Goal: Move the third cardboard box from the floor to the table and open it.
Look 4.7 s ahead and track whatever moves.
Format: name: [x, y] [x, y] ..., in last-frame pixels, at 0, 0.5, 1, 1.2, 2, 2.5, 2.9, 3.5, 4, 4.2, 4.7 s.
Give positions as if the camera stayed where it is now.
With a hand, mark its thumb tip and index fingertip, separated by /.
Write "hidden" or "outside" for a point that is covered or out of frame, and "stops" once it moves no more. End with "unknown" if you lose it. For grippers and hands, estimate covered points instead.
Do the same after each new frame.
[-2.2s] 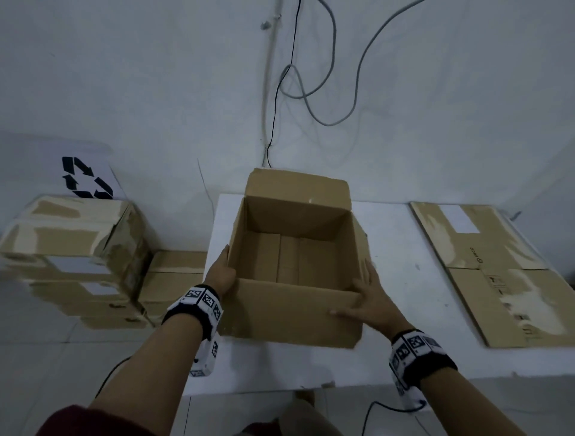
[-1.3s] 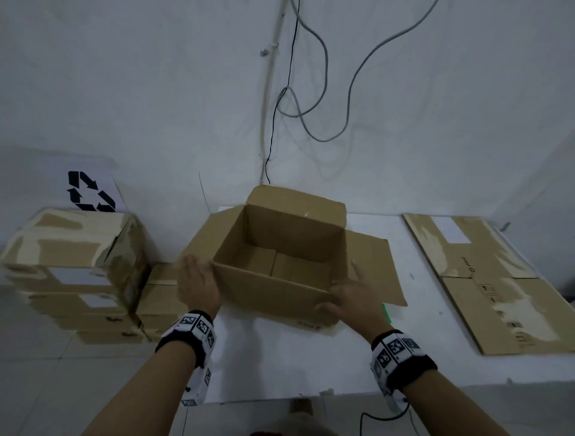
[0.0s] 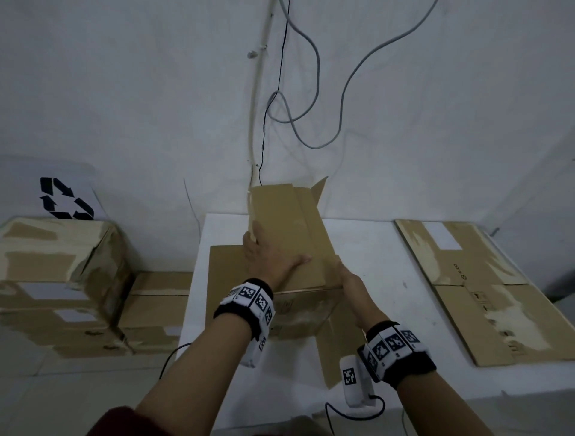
brown PICO cardboard box with hazard mark: [295, 265] [284, 263] [290, 265] [291, 259] [279, 255] [278, 311] [277, 317] stops
left hand: [312, 256]/[260, 222] [237, 255]/[229, 277] [250, 196]/[253, 219] [246, 195]/[237, 222] [293, 263]/[251, 220] [255, 297]/[246, 291] [218, 309]/[193, 296] [264, 356]/[260, 330] [268, 288]/[263, 272] [268, 288]/[263, 273] [271, 250]/[265, 237]
right hand: [331, 258]/[327, 270] [308, 257]/[318, 257] [306, 259]/[315, 260] [307, 259]/[314, 259] [302, 222]/[309, 229] [292, 308]/[306, 288] [323, 319]/[351, 299] [285, 355]/[289, 331] [289, 289]/[298, 274] [288, 289]/[296, 274] [289, 251]/[299, 239]

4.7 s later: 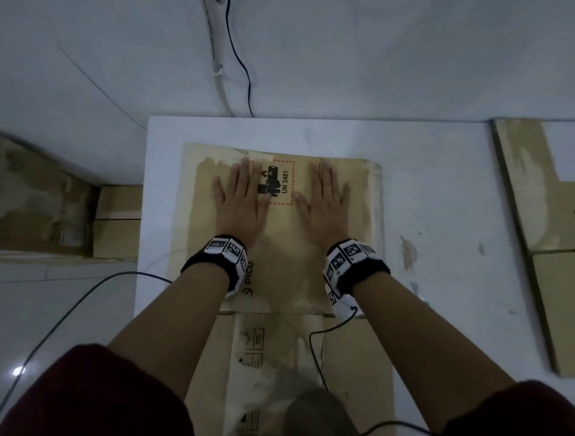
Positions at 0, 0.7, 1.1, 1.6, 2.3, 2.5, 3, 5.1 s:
brown PICO cardboard box with hazard mark: [279, 306] [276, 301] [275, 298] [299, 316] [522, 241] [565, 244] [554, 244] hidden
left hand: [267, 195]/[257, 166] [214, 303]/[185, 277] [208, 308]/[158, 299] [203, 339]/[203, 316] [542, 253]/[530, 238] outside outside/[551, 225] unknown
right hand: [298, 193]/[317, 167] [349, 325]/[366, 293] [371, 325]/[389, 307] [421, 347]/[409, 337] outside outside outside unknown

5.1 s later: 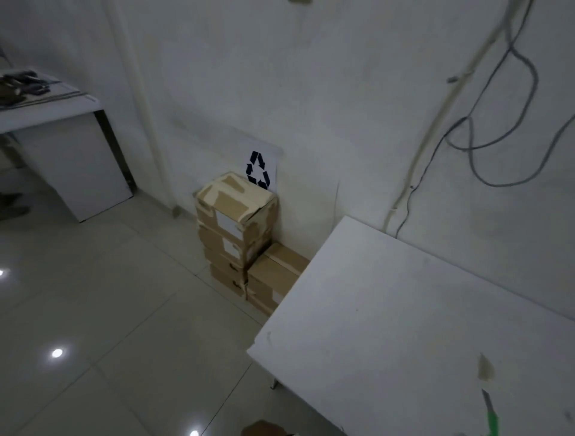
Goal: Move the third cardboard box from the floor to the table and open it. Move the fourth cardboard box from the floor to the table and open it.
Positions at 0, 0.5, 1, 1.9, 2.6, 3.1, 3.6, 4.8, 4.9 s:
taped cardboard box with white label: [277, 274] [277, 274] [277, 274] [287, 276] [254, 298] [226, 263] [291, 221] [409, 295] [401, 301]

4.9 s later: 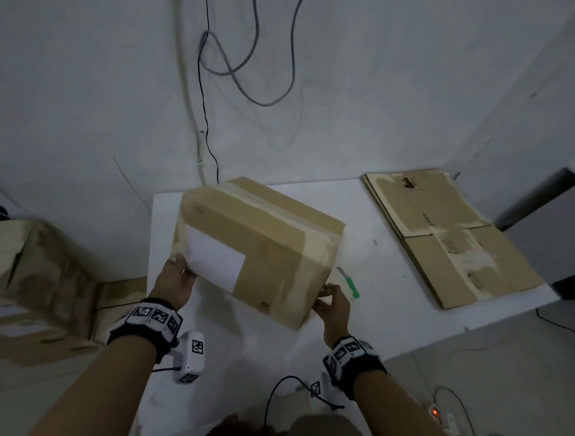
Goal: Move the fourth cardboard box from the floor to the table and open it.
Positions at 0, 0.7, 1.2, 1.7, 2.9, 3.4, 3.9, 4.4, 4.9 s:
green-handled knife: [349, 283] [346, 286] [343, 201] [231, 212] hidden hidden hidden hidden [331, 265]
left hand: [191, 262]/[190, 256] [209, 238]/[168, 249] [212, 242]/[186, 226] [228, 235]/[215, 219] [224, 232]/[217, 219] [225, 232]/[216, 219] [277, 265]/[262, 246] [276, 265]/[263, 250] [312, 271]/[303, 264]
right hand: [327, 289]/[320, 291] [345, 291]/[349, 289] [343, 202]/[343, 202] [224, 212]/[228, 212] [218, 210]/[222, 215] [240, 226]/[240, 231] [283, 256]/[285, 261] [327, 287]/[331, 294] [329, 266]/[334, 271]

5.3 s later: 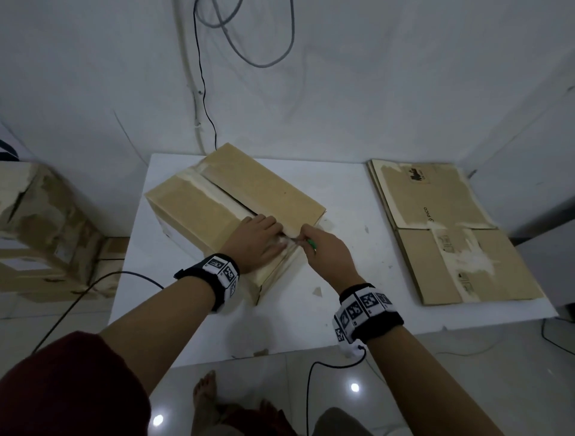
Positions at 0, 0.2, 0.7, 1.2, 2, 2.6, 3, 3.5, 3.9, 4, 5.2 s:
green-handled knife: [307, 242] [322, 241] [315, 250] [313, 252] [316, 252] [318, 252] [315, 257] [303, 263] [292, 276] [297, 275] [305, 289]
left hand: [285, 242]/[278, 235] [278, 243]/[279, 235] [290, 256]/[280, 240] [288, 244]/[284, 239] [289, 247]/[289, 243] [299, 256]/[294, 242] [295, 257]/[291, 252] [299, 255]/[294, 250] [299, 256]/[291, 250] [299, 259]/[287, 251] [276, 238]/[266, 238]
right hand: [301, 241]/[305, 244] [313, 238]/[316, 241] [303, 243]/[309, 249] [304, 249]/[310, 253] [306, 248]/[313, 251] [309, 248]/[312, 247] [307, 253]/[312, 257] [299, 261]/[302, 266] [289, 274]/[294, 279] [296, 274]/[302, 280] [295, 284]/[295, 283]

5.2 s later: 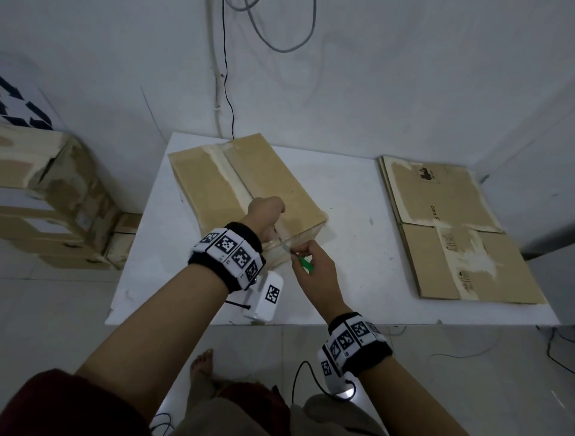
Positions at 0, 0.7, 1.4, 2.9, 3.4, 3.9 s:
taped cardboard box with white label: [246, 198] [247, 198] [248, 198] [254, 230] stops
green-handled knife: [304, 262] [303, 259] [304, 252] [343, 239] [324, 212] [334, 222]
left hand: [280, 210]/[271, 211] [284, 225]/[280, 227] [287, 227]/[281, 226] [301, 249]/[268, 218] [308, 259]/[290, 218] [309, 260]/[299, 219]
right hand: [295, 256]/[295, 255] [294, 251]/[295, 254] [295, 245]/[296, 248] [341, 239]/[339, 245] [321, 215]/[315, 214] [337, 224]/[333, 223]

